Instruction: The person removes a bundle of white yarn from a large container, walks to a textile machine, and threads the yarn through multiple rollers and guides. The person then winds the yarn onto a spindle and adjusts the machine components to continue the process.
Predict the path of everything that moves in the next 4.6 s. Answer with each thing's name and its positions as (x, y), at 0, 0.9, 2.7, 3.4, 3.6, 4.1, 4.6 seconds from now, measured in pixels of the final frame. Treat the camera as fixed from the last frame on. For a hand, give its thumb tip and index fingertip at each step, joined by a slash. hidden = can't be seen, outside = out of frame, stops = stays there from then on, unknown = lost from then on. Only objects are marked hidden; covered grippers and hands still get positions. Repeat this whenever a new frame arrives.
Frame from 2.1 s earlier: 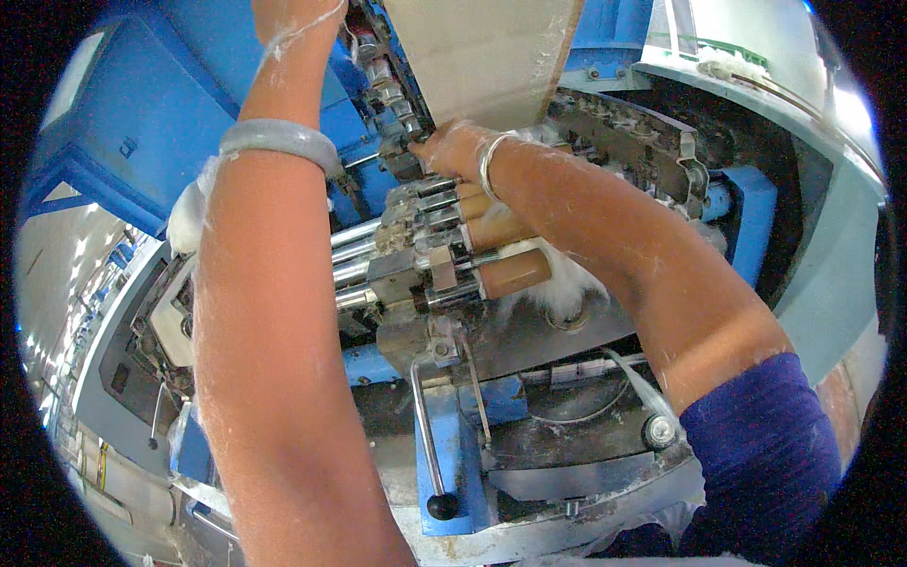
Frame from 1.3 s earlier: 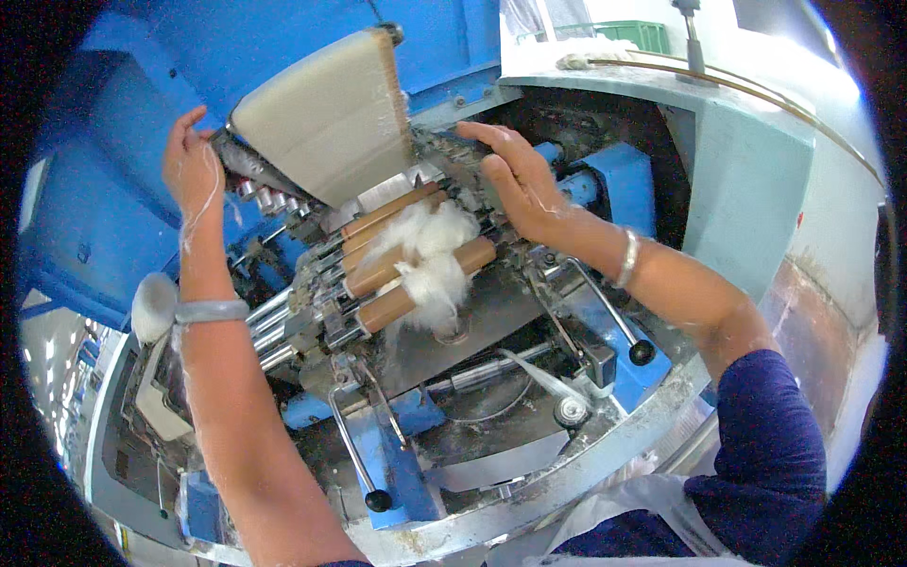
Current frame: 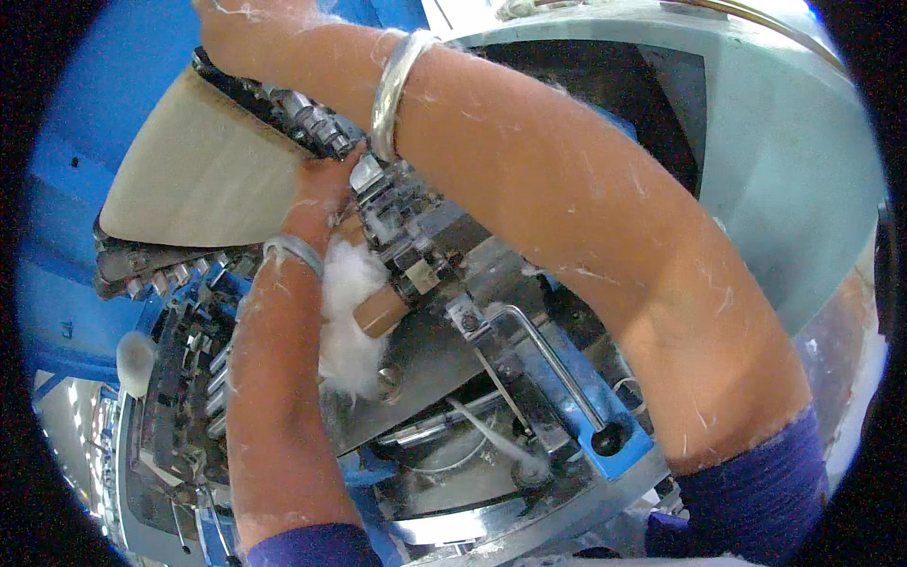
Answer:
tan rubber roller with metal ends: (377, 313) (352, 337) (441, 510) stops
tan rubber roller with metal ends: (326, 301) (326, 301) (314, 261) (232, 121) (141, 168) (449, 478) (454, 497)
large bunch of white cotton fiber: (351, 274) (351, 274) (334, 294) (300, 252) (327, 314) (410, 419) (412, 409)
band of white cotton fiber: (347, 352) (344, 365) (456, 495) stops
metal roller pressure arm: (291, 111) (312, 110) (300, 126) stops
left hand: (347, 182)/(364, 142) (330, 407)/(307, 381) outside/(460, 563) outside/(434, 564) outside outside/(374, 491) (394, 541)/(401, 490)
right hand: (198, 23)/(212, 29) (233, 30)/(241, 16) (277, 302)/(265, 264) (155, 200)/(176, 105) (78, 326)/(85, 199) (405, 548)/(408, 471) (506, 528)/(512, 463)

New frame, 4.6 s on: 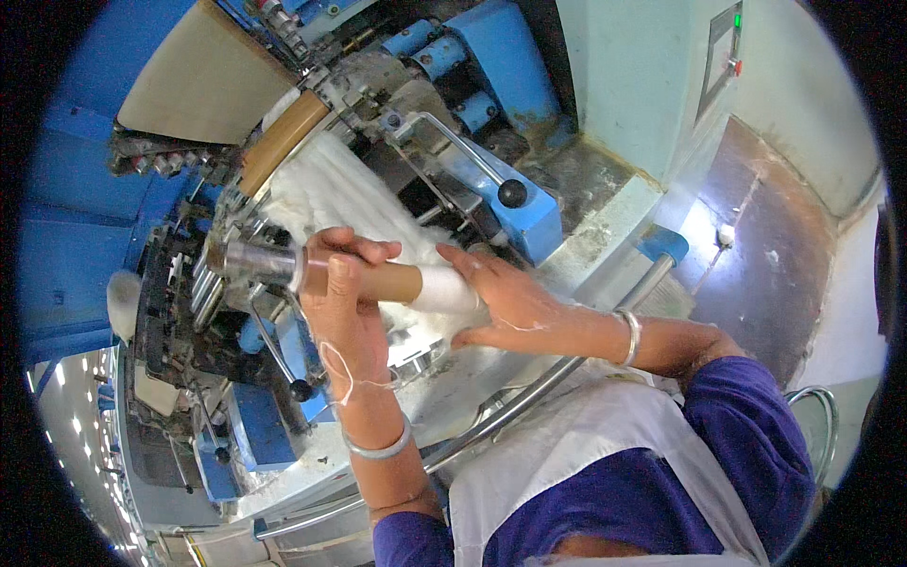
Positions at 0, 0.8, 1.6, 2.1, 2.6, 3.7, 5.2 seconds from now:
tan rubber roller with metal ends: (400, 283) (253, 492) (378, 343) (355, 331) (359, 328) (383, 320) (242, 489)
large bunch of white cotton fiber: (361, 220) (403, 244) (426, 222) stops
left hand: (336, 251)/(346, 232) (176, 552)/(194, 537) (373, 356)/(333, 317) (324, 294)/(315, 299) (342, 298)/(327, 296) (320, 321)/(314, 195) (238, 519)/(221, 517)
right hand: (455, 331)/(447, 253) (477, 353)/(471, 320) (406, 397)/(385, 366) (380, 389)/(364, 322) (393, 389)/(365, 315) (443, 388)/(402, 324) (481, 374)/(449, 342)

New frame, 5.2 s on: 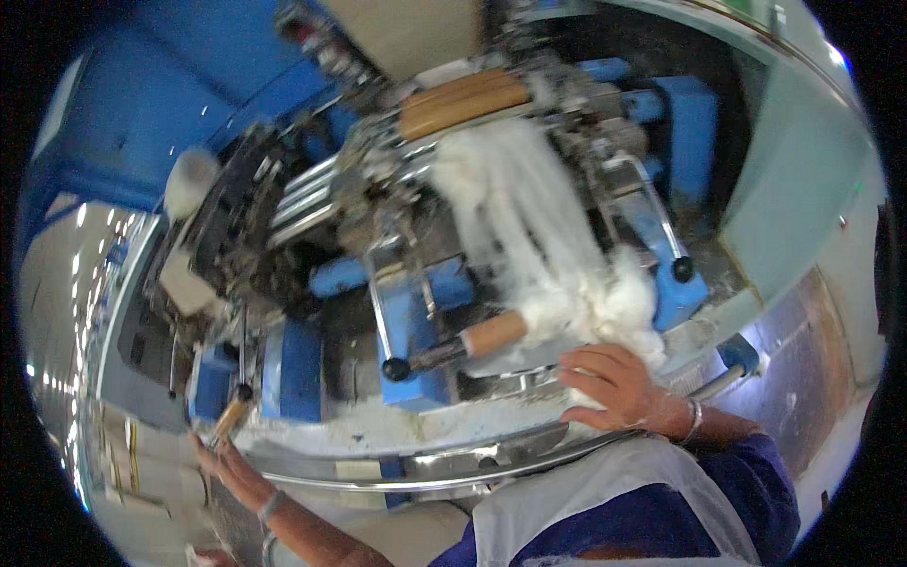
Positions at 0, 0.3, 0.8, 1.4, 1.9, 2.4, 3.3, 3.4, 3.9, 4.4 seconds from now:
tan rubber roller with metal ends: (230, 418) (236, 431) (266, 480) (266, 480) (294, 459) (266, 414) stops
large bunch of white cotton fiber: (553, 241) (552, 251) (514, 232) (577, 222) (590, 220) (582, 223) (566, 381) (581, 355) (715, 428) (639, 423)
left hand: (212, 447)/(193, 436) (244, 389)/(196, 357) (489, 175)/(458, 151) (485, 399)/(481, 378) (286, 454)/(278, 451) (256, 397)/(230, 388) (545, 427)/(559, 361) (589, 425)/(603, 361) (537, 427)/(541, 397) (566, 414)/(573, 400)
right hand: (571, 413)/(566, 375) (586, 348)/(584, 306) (502, 167)/(508, 171) (511, 185)/(517, 159) (526, 170)/(519, 151) (525, 168)/(525, 149) (634, 422)/(620, 399) (635, 393)/(630, 367) (713, 449)/(703, 429) (642, 454)/(638, 439)

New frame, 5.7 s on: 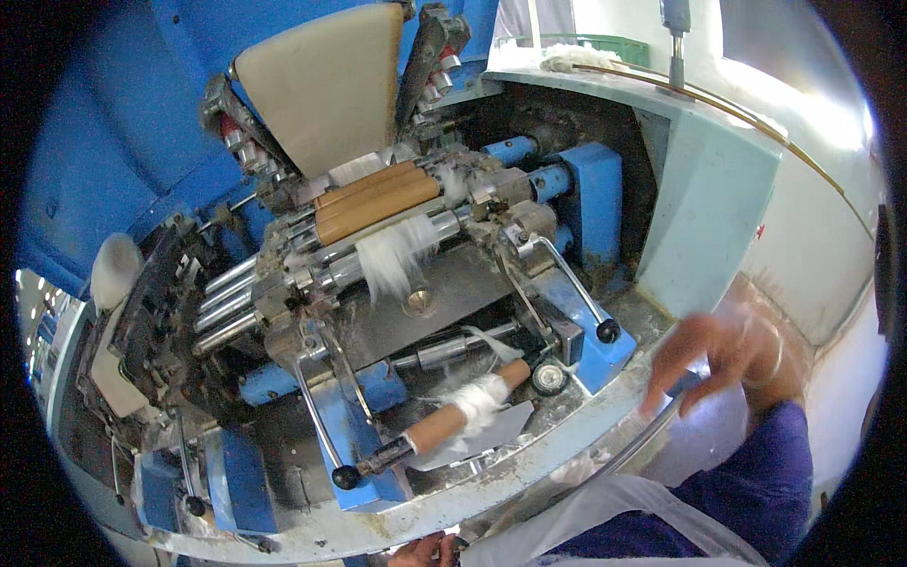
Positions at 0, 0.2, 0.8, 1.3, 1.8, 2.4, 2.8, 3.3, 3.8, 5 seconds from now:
tan rubber roller with metal ends: (471, 405) (471, 405) (471, 405) (471, 405) (451, 358) (563, 379) (512, 368) (516, 390) (535, 394) (538, 413)
band of white cotton fiber: (480, 401) (480, 401) (480, 401) (480, 401) (457, 401) (522, 418) (524, 379) (514, 401) (526, 419) hidden
small white cotton tuft: (453, 184) (452, 185) (472, 189) (579, 457) hidden hidden hidden hidden hidden hidden
left hand: (452, 539)/(441, 541) (454, 540)/(440, 532) (443, 542)/(434, 536) (443, 538)/(434, 538) (441, 534)/(434, 538) (474, 440)/(462, 412) (482, 398)/(452, 343) (558, 382)/(528, 345) (607, 397)/(581, 372) (614, 436)/(596, 407)
right hand: (672, 409)/(643, 399) (469, 202)/(453, 168) (462, 177)/(458, 187) (505, 411)/(480, 374) (428, 419)/(427, 370) (539, 428)/(506, 372) (494, 415)/(479, 362) (527, 446)/(486, 408) (518, 454)/(488, 417) (514, 474)/(488, 438)

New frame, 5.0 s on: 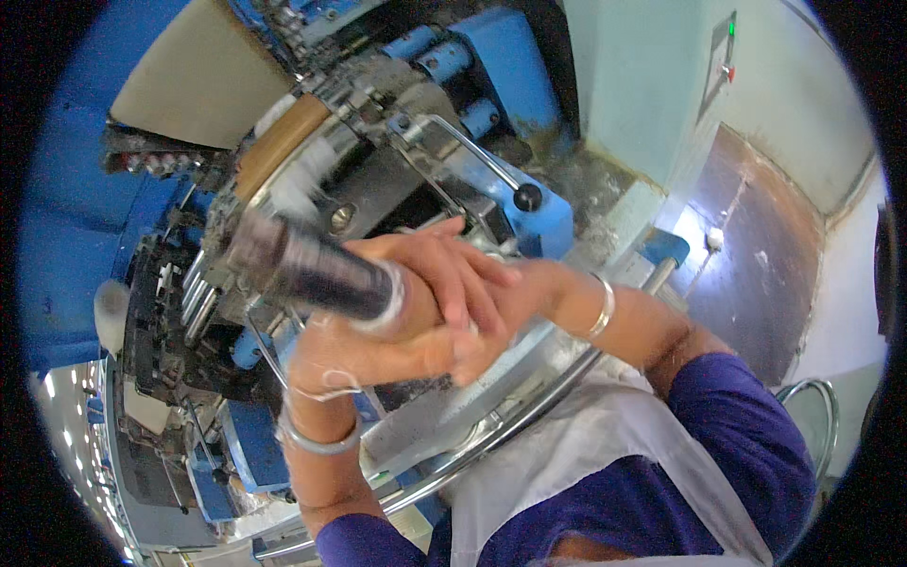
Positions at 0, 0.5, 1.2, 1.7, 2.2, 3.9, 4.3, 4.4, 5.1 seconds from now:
tan rubber roller with metal ends: (432, 312) (432, 263) (446, 298) (420, 285) (392, 292) stops
band of white cotton fiber: hidden (463, 288) (473, 340) (440, 318) (415, 300) hidden (443, 313) stops
left hand: (486, 338)/(461, 300) (479, 238)/(455, 244) (490, 309)/(457, 288) (473, 276)/(428, 265) (354, 245)/(347, 242) (405, 293)/(388, 254) (377, 288)/(378, 243) (372, 275)/(373, 235) (366, 269)/(366, 245)
right hand: (441, 382)/(408, 345) (417, 331)/(407, 237) (482, 380)/(435, 369) (380, 345)/(352, 243) (402, 340)/(395, 296) (391, 361)/(353, 255) (426, 360)/(413, 296) (425, 360)/(410, 290) (418, 351)/(402, 269)

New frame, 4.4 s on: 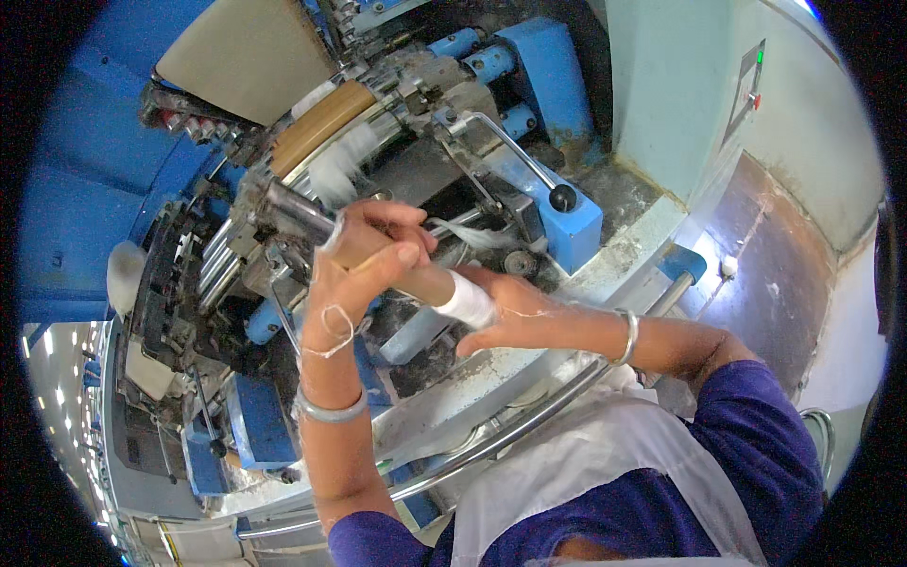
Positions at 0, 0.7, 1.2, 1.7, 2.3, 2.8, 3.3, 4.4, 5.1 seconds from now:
tan rubber roller with metal ends: (422, 282) (421, 280) (426, 286) (423, 274) (418, 283) (377, 326) (397, 396) (466, 346) (466, 346)
band of white cotton fiber: (468, 301) (471, 298) (485, 310) (483, 305) (486, 306) (487, 306) (626, 337) hidden hidden
left hand: (417, 250)/(416, 215) (412, 244)/(410, 223) (403, 294)/(396, 256) (414, 249)/(414, 206) (407, 247)/(395, 218) (282, 310)/(291, 315) (311, 435)/(330, 440) (443, 460)/(427, 438) (390, 485)/(357, 479)
right hand: (447, 347)/(439, 278) (442, 337)/(435, 256) (475, 357)/(434, 336) (447, 339)/(425, 252) (446, 351)/(423, 221) (485, 336)/(468, 283) (632, 357)/(619, 348) (600, 383)/(589, 380) (669, 386)/(645, 384)

